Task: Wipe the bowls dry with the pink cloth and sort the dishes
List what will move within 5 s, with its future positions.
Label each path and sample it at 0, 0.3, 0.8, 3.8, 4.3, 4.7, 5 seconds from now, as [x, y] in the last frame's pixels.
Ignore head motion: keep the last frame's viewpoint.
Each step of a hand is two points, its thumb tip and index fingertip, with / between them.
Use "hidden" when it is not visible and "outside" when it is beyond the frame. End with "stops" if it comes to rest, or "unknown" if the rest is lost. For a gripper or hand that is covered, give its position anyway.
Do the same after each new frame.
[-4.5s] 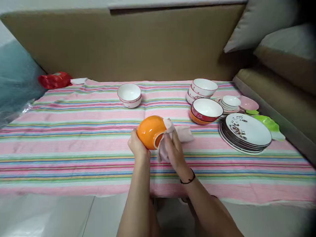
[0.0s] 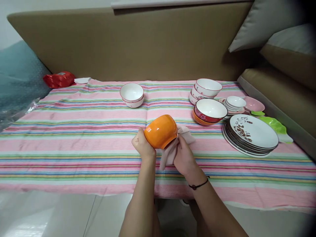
orange bowl: [160, 132] [159, 130] [161, 136] hidden [162, 137] [161, 141] [163, 138]
pink cloth: [175, 144] [173, 147] [173, 138] [166, 135] [172, 135] [170, 139] [175, 143]
right hand: [177, 131]/[171, 130] [177, 133]/[171, 131] [171, 140]/[169, 126] [170, 138]/[165, 126] [168, 136]/[172, 121] [168, 136]/[163, 125] [177, 133]/[172, 122]

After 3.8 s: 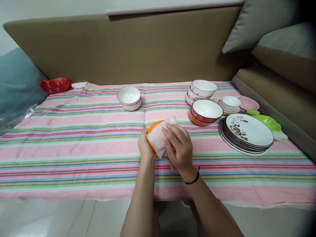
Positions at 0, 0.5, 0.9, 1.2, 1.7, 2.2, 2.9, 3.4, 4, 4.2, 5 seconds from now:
orange bowl: hidden [159, 139] [159, 143] [161, 140] [160, 140] [159, 141] hidden hidden [162, 150] [161, 145] [154, 134]
pink cloth: [163, 137] [169, 137] [167, 141] [173, 145] [171, 144] [168, 145] [177, 143] [166, 145] [175, 150] [175, 145] [166, 138]
right hand: [167, 140]/[162, 128] [165, 138]/[168, 123] [166, 138]/[159, 127] [174, 135]/[168, 124] [171, 134]/[167, 122] [167, 137]/[162, 124] [182, 132]/[177, 119] [167, 146]/[159, 131] [174, 134]/[168, 126] [174, 130]/[179, 126] [170, 137]/[166, 123]

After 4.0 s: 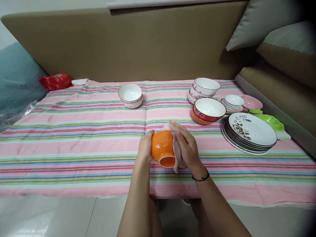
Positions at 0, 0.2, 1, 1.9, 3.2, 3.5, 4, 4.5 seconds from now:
orange bowl: [164, 148] [163, 143] [155, 133] [170, 136] [161, 140] [155, 138] [161, 137] [160, 138]
pink cloth: [178, 149] [177, 143] [168, 137] [189, 143] [173, 140] [169, 141] stops
left hand: [155, 130]/[153, 136] [151, 129]/[149, 135] [150, 130]/[156, 126] [155, 124]/[161, 123] [154, 129]/[159, 126] [151, 127]/[157, 125] [155, 128]/[161, 128] [155, 129]/[163, 129]
right hand: [177, 132]/[171, 124] [176, 128]/[181, 125] [172, 135]/[168, 120] [176, 135]/[178, 121] [173, 136]/[170, 123] [172, 139]/[164, 128] [172, 133]/[173, 124] [174, 133]/[174, 127]

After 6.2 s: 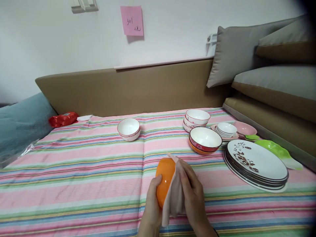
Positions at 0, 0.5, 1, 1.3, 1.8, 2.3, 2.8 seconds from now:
orange bowl: [166, 180] [159, 182] [164, 179] [158, 177] [159, 186] [169, 181] hidden
pink cloth: [175, 191] [170, 194] [177, 191] [171, 191] [170, 201] [184, 190] hidden
left hand: [162, 173]/[168, 173] [158, 170]/[166, 167] [151, 169]/[158, 165] [147, 168]/[155, 160] [155, 169]/[162, 165] [155, 171]/[165, 162] unknown
right hand: [181, 171]/[175, 160] [172, 184]/[165, 170] [186, 170]/[178, 159] [172, 180]/[176, 159] [166, 193]/[166, 172] [198, 172]/[185, 159] unknown

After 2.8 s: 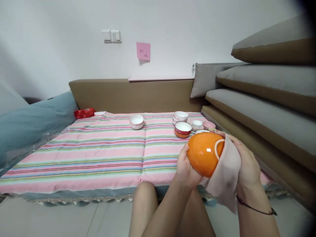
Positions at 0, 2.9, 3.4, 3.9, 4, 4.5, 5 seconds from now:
orange bowl: [206, 154] [158, 163] stops
pink cloth: [227, 172] [175, 169] stops
left hand: [187, 143]/[199, 139] [151, 164]/[154, 168] stops

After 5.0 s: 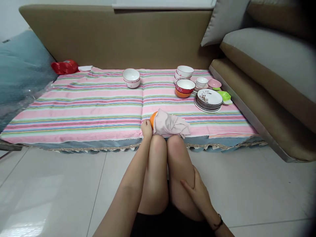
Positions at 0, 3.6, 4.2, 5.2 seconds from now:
left hand: [148, 121]/[151, 124] [134, 146]/[139, 154] [149, 117]/[151, 118] [154, 115]/[157, 113]
right hand: [183, 179]/[191, 165] [190, 141]/[187, 141] [164, 114]/[161, 111] [170, 113]/[167, 107]

